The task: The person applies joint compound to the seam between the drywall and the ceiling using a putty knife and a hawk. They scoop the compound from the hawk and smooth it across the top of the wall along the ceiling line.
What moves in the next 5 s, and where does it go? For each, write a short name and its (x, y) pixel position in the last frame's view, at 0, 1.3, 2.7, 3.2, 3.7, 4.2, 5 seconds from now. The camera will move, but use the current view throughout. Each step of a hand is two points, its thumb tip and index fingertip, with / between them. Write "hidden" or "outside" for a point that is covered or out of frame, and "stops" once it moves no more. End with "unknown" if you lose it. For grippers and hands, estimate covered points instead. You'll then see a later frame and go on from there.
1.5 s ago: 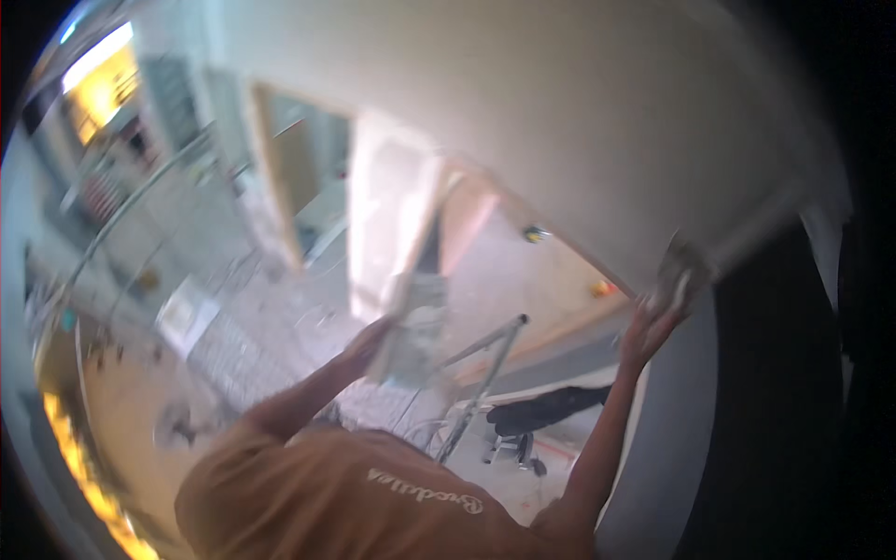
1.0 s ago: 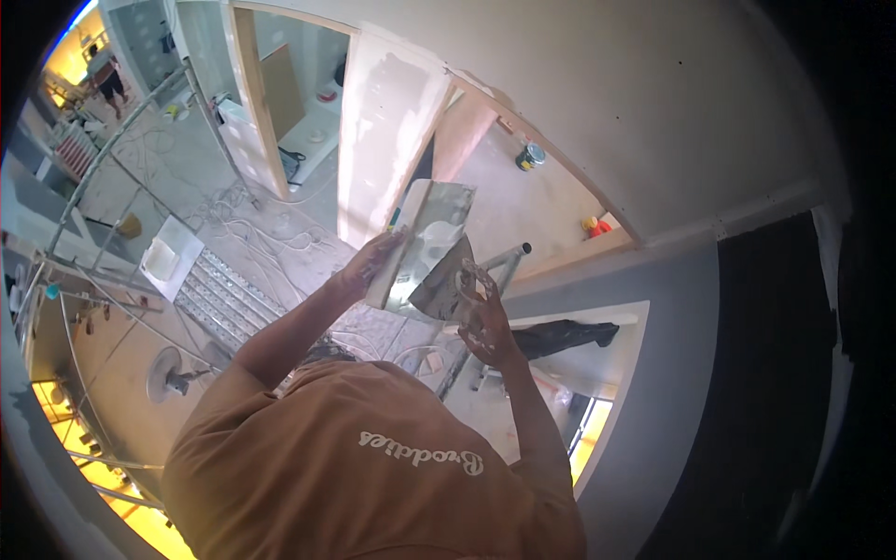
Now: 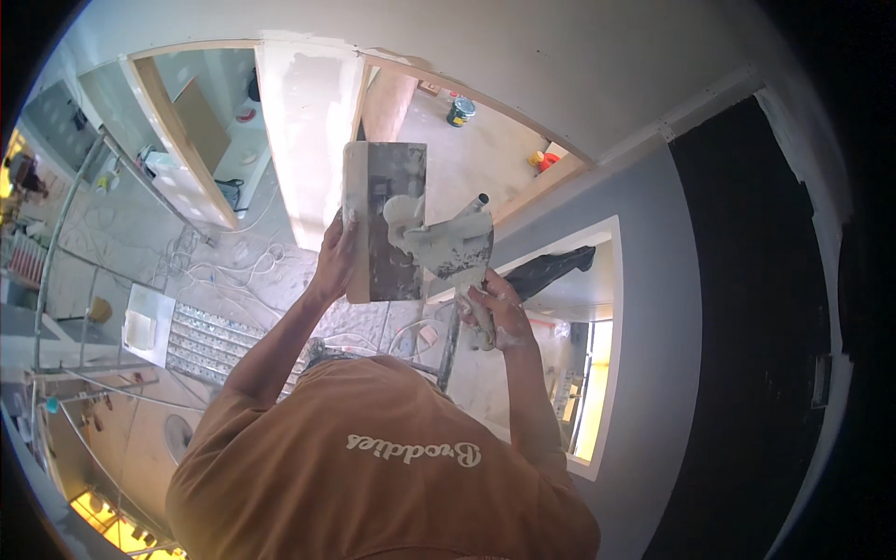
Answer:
wide rectangular steel skimming blade (hawk): (386, 221) (399, 295) (381, 297) (385, 297) (394, 296) hidden hidden
compound-covered putty knife: (458, 256) (787, 157) (788, 149) (800, 164) (808, 186) (790, 153) (813, 203)
left hand: (352, 217)/(364, 207) (375, 271)/(390, 277) (351, 278)/(369, 279) (357, 279)/(375, 279) (366, 271)/(384, 277) unknown
right hand: (469, 291)/(461, 272) (796, 167)/(796, 162) (795, 158)/(796, 155) (808, 178)/(808, 172) (818, 208)/(818, 195) (797, 170)/(798, 165) (821, 227)/(822, 211)

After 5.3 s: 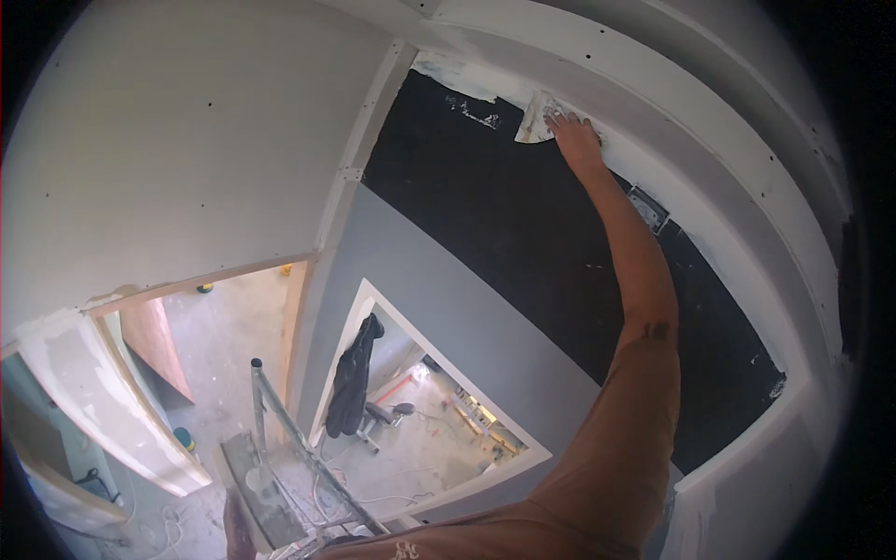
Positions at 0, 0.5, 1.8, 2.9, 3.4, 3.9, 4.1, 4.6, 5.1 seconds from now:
wide rectangular steel skimming blade (hawk): (262, 491) (256, 426) (237, 454) (272, 477) (282, 471) (279, 482) (270, 496) (253, 502) (270, 488)
compound-covered putty knife: (539, 119) (431, 301) (363, 339) (513, 104) (550, 123) (561, 135) (504, 106) (506, 99) (574, 134)
left hand: (227, 495)/(245, 485) (226, 434)/(238, 425) (200, 461)/(215, 450) (238, 482)/(252, 470) (248, 476)/(262, 464) (245, 485)/(264, 476) (232, 499)/(246, 486) (224, 507)/(238, 493) (234, 492)/(251, 479)
right hand: (563, 132)/(549, 114) (451, 346)/(444, 328) (375, 379)/(362, 353) (531, 109)/(527, 100) (577, 135)/(563, 117) (584, 148)/(574, 130) (524, 115)/(516, 102) (522, 104)/(522, 101) (602, 152)/(587, 129)

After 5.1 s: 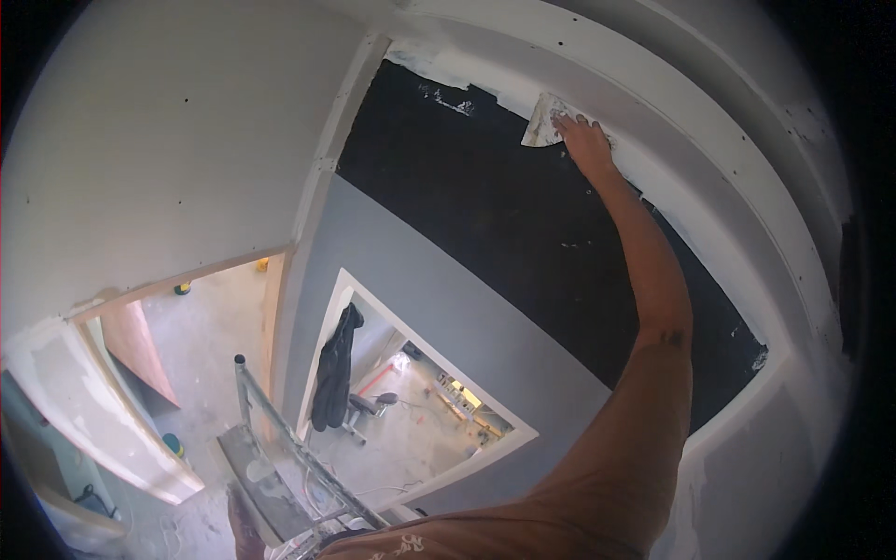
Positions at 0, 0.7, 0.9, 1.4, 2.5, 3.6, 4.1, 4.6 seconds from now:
wide rectangular steel skimming blade (hawk): (263, 484) (267, 469) (302, 443) (254, 415) (184, 493) (214, 474) (225, 476) (255, 481)
compound-covered putty knife: (546, 122) (535, 213) (377, 428) (411, 435) (212, 475) (279, 413) (527, 144) (534, 116)
left hand: (229, 491)/(244, 477) (237, 472)/(256, 458) (273, 444)/(295, 434) (238, 443)/(230, 417) (174, 514)/(171, 495) (177, 475)/(189, 461) (196, 480)/(215, 470) (226, 482)/(244, 471)
right hand: (574, 138)/(559, 117) (573, 244)/(561, 219) (401, 450)/(388, 428) (417, 475)/(408, 451) (256, 473)/(221, 470) (323, 437)/(296, 427) (550, 166)/(538, 138) (553, 129)/(543, 113)

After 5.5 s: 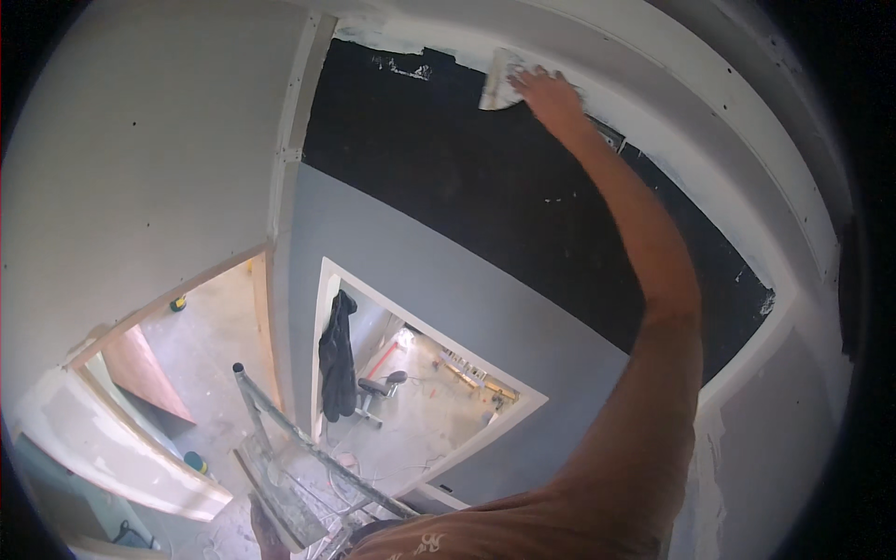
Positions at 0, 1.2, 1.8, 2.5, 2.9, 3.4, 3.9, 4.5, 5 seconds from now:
wide rectangular steel skimming blade (hawk): (279, 493) (293, 485) (277, 520) (272, 549) (273, 553) (265, 541) (265, 520) (269, 505) (259, 406)
compound-covered putty knife: (504, 81) (595, 130) (386, 73) (340, 40) (345, 35) (362, 38) (388, 41) (409, 57) (287, 393)
left hand: (251, 496)/(268, 486) (261, 486)/(279, 477) (249, 530)/(261, 515) (253, 559)/(259, 545) outside/(259, 550) (248, 555)/(254, 539) (244, 539)/(253, 524) (242, 515)/(256, 502) (233, 415)/(248, 401)
right hand: (534, 94)/(514, 75) (625, 153)/(608, 128) (412, 79)/(399, 68) (353, 40)/(353, 38) (359, 34)/(358, 32) (380, 39)/(379, 39) (408, 42)/(406, 39) (432, 66)/(426, 58) (346, 385)/(312, 383)

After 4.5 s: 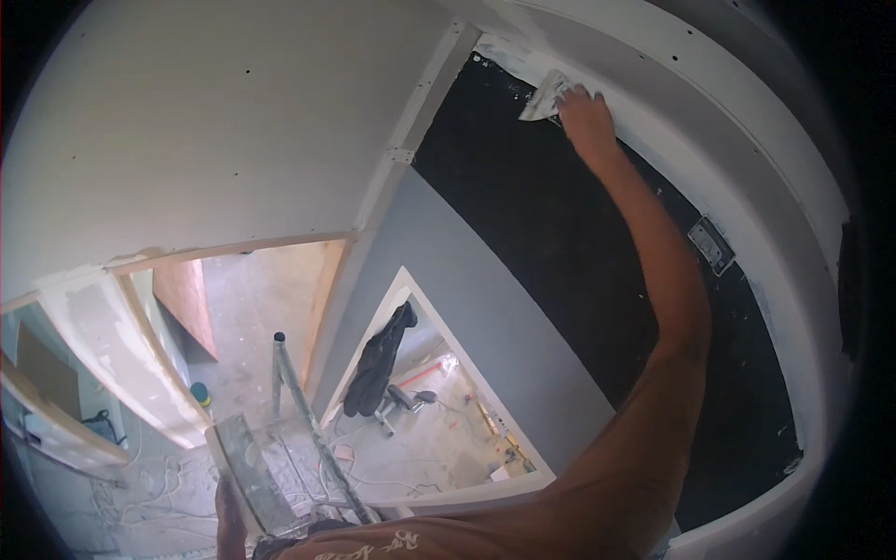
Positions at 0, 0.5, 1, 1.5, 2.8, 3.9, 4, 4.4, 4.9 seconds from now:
wide rectangular steel skimming blade (hawk): (252, 476) (285, 389) (236, 356) (253, 379) (253, 385) (274, 478) (271, 478) (269, 471) (268, 481)
compound-covered putty knife: (547, 98) (316, 390) (319, 386) (310, 354) (327, 380) (498, 62) (499, 61) (518, 67) (488, 69)
left hand: (222, 474)/(241, 468) (255, 387)/(276, 380) (216, 372)/(213, 355) (232, 391)/(224, 370) (215, 386)/(223, 370) (241, 476)/(257, 471) (238, 476)/(254, 471) (240, 467)/(258, 463) (237, 477)/(256, 472)
right hand: (568, 114)/(564, 104) (378, 405)/(346, 391) (351, 421)/(338, 403) (339, 394)/(326, 373) (371, 409)/(350, 398) (519, 70)/(513, 62) (521, 70)/(515, 63) (541, 73)/(535, 67) (501, 69)/(502, 68)

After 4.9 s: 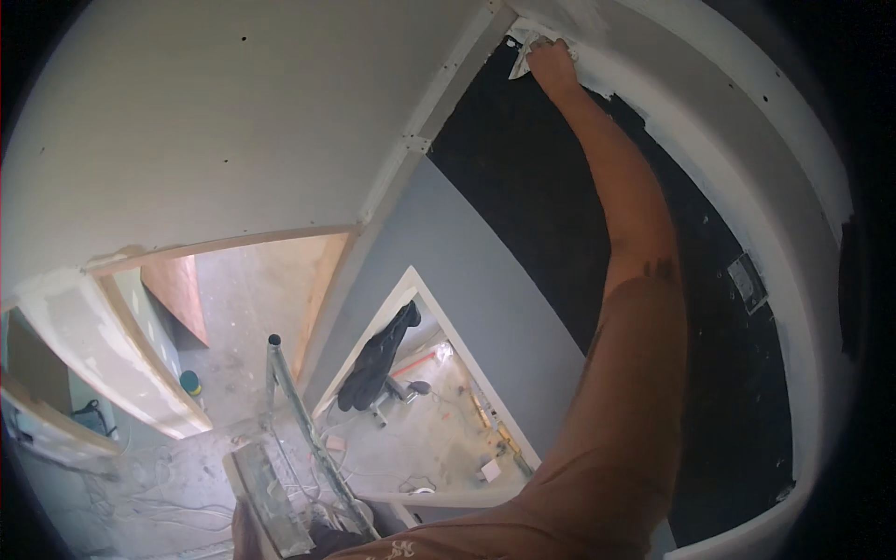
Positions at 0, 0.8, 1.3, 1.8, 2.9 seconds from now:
compound-covered putty knife: (528, 59) (566, 63) (597, 84) (533, 48) (576, 69)
right hand: (543, 60)/(542, 59) (587, 67)/(583, 64) (618, 96)/(611, 86) (557, 59)/(549, 49) (604, 84)/(594, 72)

